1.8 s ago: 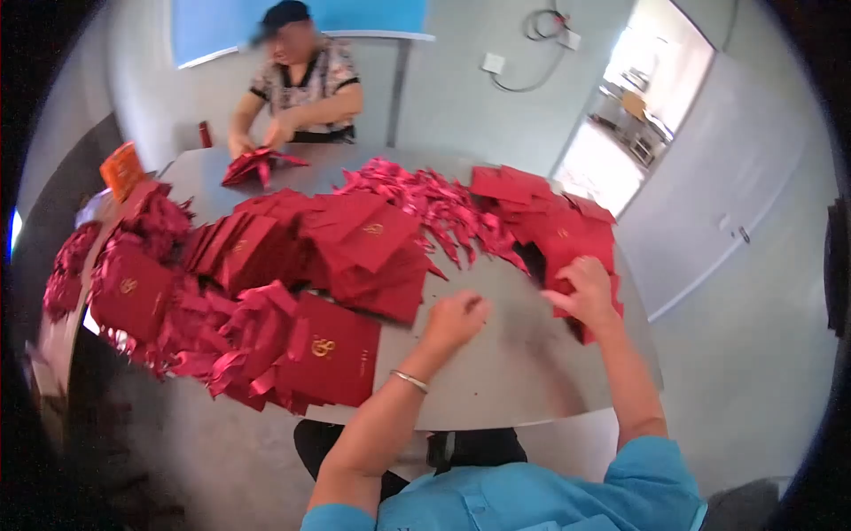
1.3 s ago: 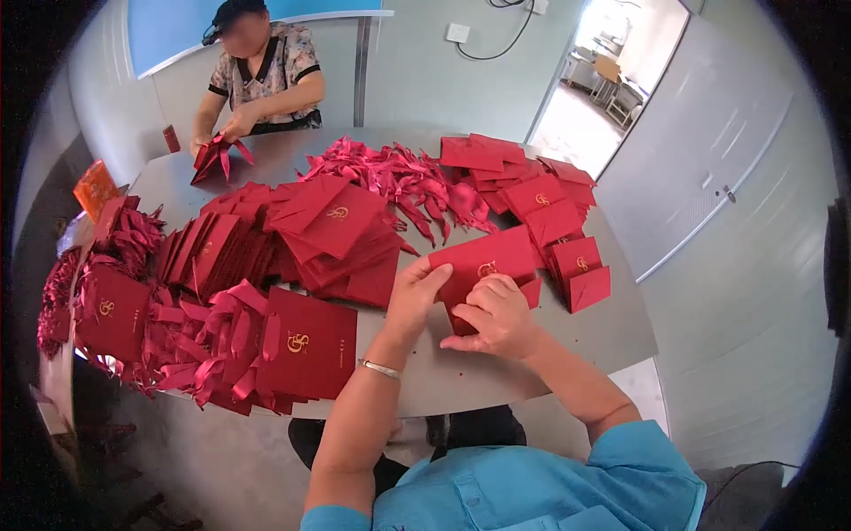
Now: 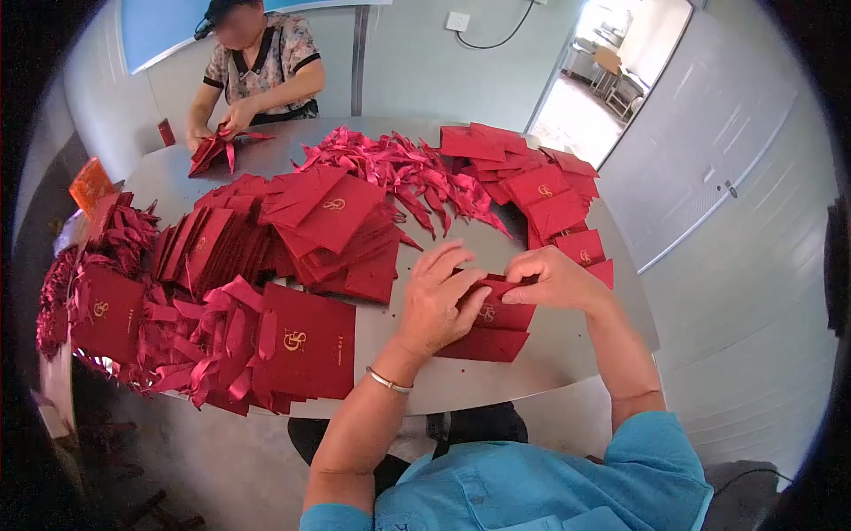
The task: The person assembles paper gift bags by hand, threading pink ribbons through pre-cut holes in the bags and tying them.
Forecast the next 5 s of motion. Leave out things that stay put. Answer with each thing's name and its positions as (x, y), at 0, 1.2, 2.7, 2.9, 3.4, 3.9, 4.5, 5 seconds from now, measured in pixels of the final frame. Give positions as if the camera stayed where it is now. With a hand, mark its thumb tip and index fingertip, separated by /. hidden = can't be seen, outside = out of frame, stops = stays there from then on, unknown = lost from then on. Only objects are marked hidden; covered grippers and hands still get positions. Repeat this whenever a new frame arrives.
small red paper gift bag with gold logo: (488, 320) (473, 358) (488, 439) (480, 438) (466, 453) (470, 459) stops
pink satin ribbon: hidden (455, 179) (488, 381) (470, 376) (470, 370) (470, 378) (469, 388) (467, 398)
left hand: (481, 289)/(479, 271) (476, 316)/(468, 307) (449, 408)/(452, 400) (454, 410)/(458, 400) (438, 421)/(449, 410) (450, 433)/(457, 420) (462, 436)/(465, 426) (464, 408)/(459, 408)
right hand: (511, 301)/(521, 289) (498, 164)/(490, 163) (495, 379)/(491, 377) (475, 378)/(472, 375) (473, 374)/(467, 374) (474, 384)/(468, 379) (474, 391)/(471, 389) (472, 399)/(472, 395)

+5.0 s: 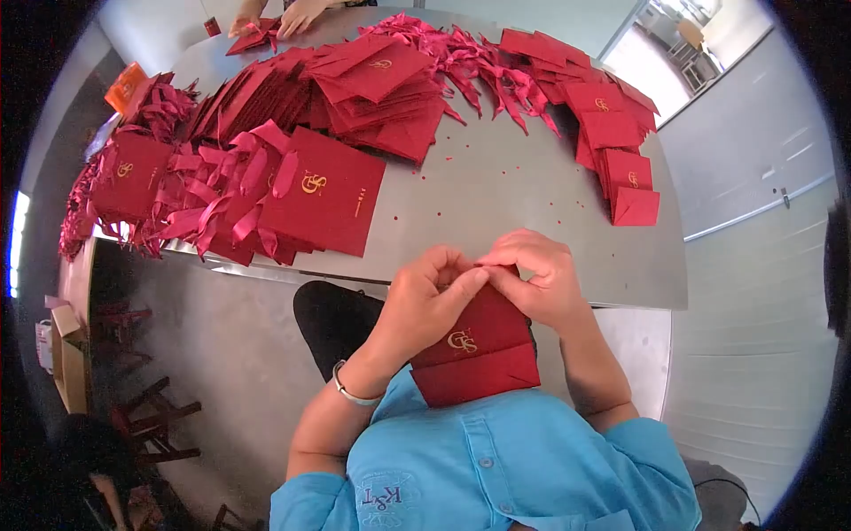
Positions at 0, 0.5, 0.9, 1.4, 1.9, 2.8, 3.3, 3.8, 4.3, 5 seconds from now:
small red paper gift bag with gold logo: (475, 346) (477, 343) (479, 342) (473, 342) (466, 343) (463, 345) (464, 346) (461, 344) (461, 345) (446, 344)
pink satin ribbon: (484, 263) (496, 261) (497, 264) (475, 258) (480, 262) (476, 263) (472, 264) (472, 263) (472, 261) (480, 283)
left hand: (477, 273)/(473, 274) (466, 264)/(468, 275) (467, 264)/(470, 275) (462, 280)/(463, 271) (458, 305)/(468, 292) (452, 314)/(461, 298) (456, 314)/(461, 295) (458, 306)/(457, 300) (460, 303)/(455, 300) (455, 302)/(446, 303)
right hand: (489, 264)/(490, 259) (516, 240)/(502, 242) (541, 234)/(546, 202) (493, 261)/(484, 257) (487, 264)/(481, 259) (478, 267)/(473, 261) (476, 269)/(471, 261) unknown

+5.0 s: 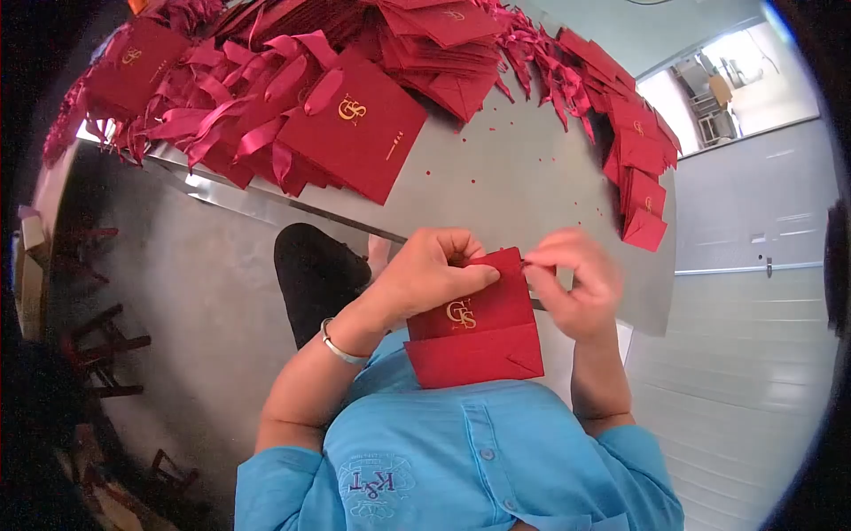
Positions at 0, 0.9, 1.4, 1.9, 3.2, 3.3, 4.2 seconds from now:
small red paper gift bag with gold logo: (472, 321) (465, 322) (466, 322) (467, 323) (482, 326) (486, 328) (509, 331)
pink satin ribbon: (535, 264) (511, 284) (515, 282) (514, 286) (525, 279) (529, 279) (542, 317)
left hand: (491, 278)/(481, 277) (470, 284)/(477, 271) unknown
right hand: (534, 263)/(540, 254) (501, 274)/(506, 274) (510, 273)/(516, 276) (509, 276)/(514, 281) (533, 242)/(524, 233) (525, 246)/(512, 240) (514, 250)/(507, 228)

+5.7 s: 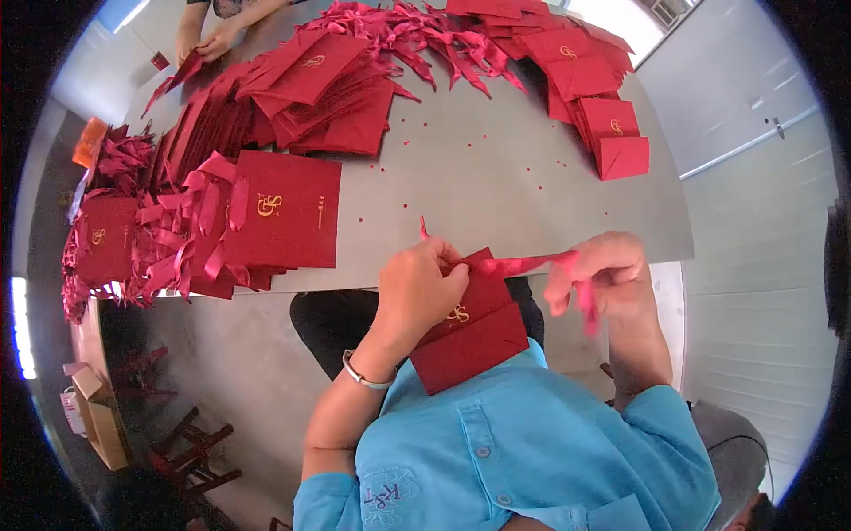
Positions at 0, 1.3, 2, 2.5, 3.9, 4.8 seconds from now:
small red paper gift bag with gold logo: (465, 323) (463, 324) (457, 326) (454, 332) (440, 336) (436, 339)
pink satin ribbon: (535, 263) (487, 270) (462, 262) (463, 272) (449, 271) (444, 276)
left hand: (457, 267)/(449, 262) (442, 267)/(442, 243) (415, 293)/(421, 277) (407, 310)/(413, 285) (386, 307)/(395, 286) (385, 315)/(391, 295)
right hand: (580, 289)/(571, 281) (488, 251)/(481, 243) (481, 258)/(478, 256) (478, 265)/(475, 261) (471, 264)/(467, 256) (460, 264)/(457, 257)

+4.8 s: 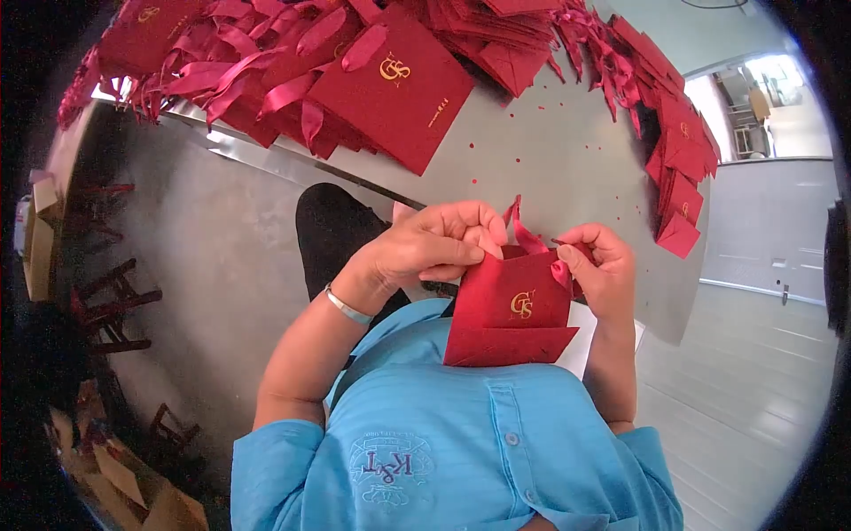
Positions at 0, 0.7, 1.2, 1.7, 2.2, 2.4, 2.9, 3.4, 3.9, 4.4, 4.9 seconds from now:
small red paper gift bag with gold logo: (512, 307) (510, 305) (507, 306) (508, 307) (509, 307) (508, 305) (511, 304) (495, 297) (493, 297) (491, 300) (494, 305)
pink satin ribbon: (540, 248) (548, 246) (536, 246) (534, 246) (532, 245) (543, 245) (563, 266) (504, 226) (498, 225) (496, 226) (491, 227)
left hand: (481, 257)/(498, 240) (472, 265)/(484, 249) (462, 278)/(483, 267) (467, 278)/(489, 259) (473, 277)/(486, 259) (474, 266)/(479, 256) (481, 263)/(481, 259) (457, 261)/(472, 232) (451, 254)/(469, 226) (461, 251)/(469, 232) (464, 259)/(470, 237)
right hand: (562, 247)/(564, 239) (571, 251)/(573, 242) (559, 243)/(560, 237) (557, 245)/(558, 236) (556, 242)/(558, 235) (566, 248)/(567, 241) (590, 228)/(593, 222) (522, 239)/(525, 232) (519, 241)/(520, 231) (516, 246)/(519, 235) (509, 245)/(513, 236)

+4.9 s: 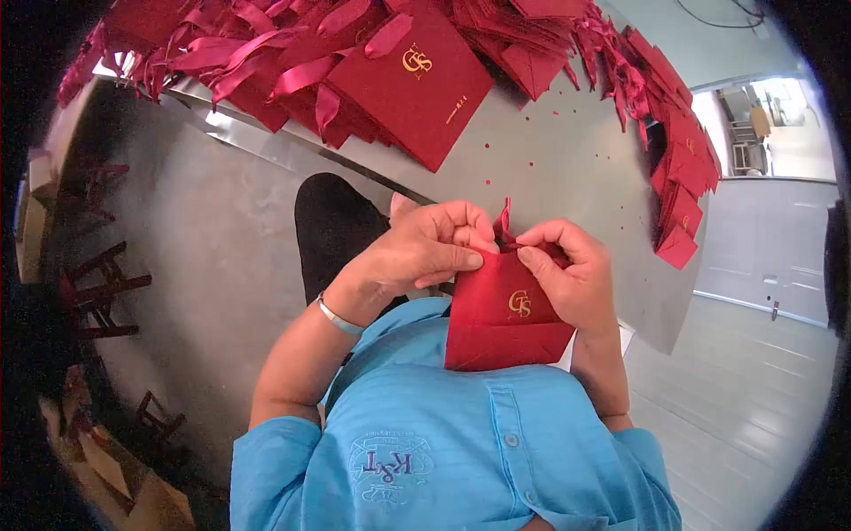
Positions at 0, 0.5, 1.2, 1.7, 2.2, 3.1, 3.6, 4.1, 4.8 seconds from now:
small red paper gift bag with gold logo: (505, 309) (508, 311) (506, 309) (505, 304) (495, 308) (487, 313) (519, 311) (535, 310) (542, 318)
pink satin ribbon: (507, 231) (505, 230) (508, 232) (506, 229) (514, 270) (506, 225) (549, 292) (562, 307) (567, 322)
left hand: (478, 262)/(485, 240) (482, 269)/(491, 244) (486, 276)/(492, 247) (487, 269)/(480, 256) (482, 274)/(484, 256) (487, 272)/(493, 254) (492, 269)/(496, 254) (500, 276)/(494, 255) (514, 285)/(513, 264)
right hand: (523, 250)/(528, 241) (520, 253)/(523, 246) (531, 252)/(535, 246) (536, 248)/(542, 245) (513, 264)/(514, 260) (508, 272)/(510, 279) (541, 233)/(527, 221) (522, 265)/(492, 249) (527, 278)/(493, 249)

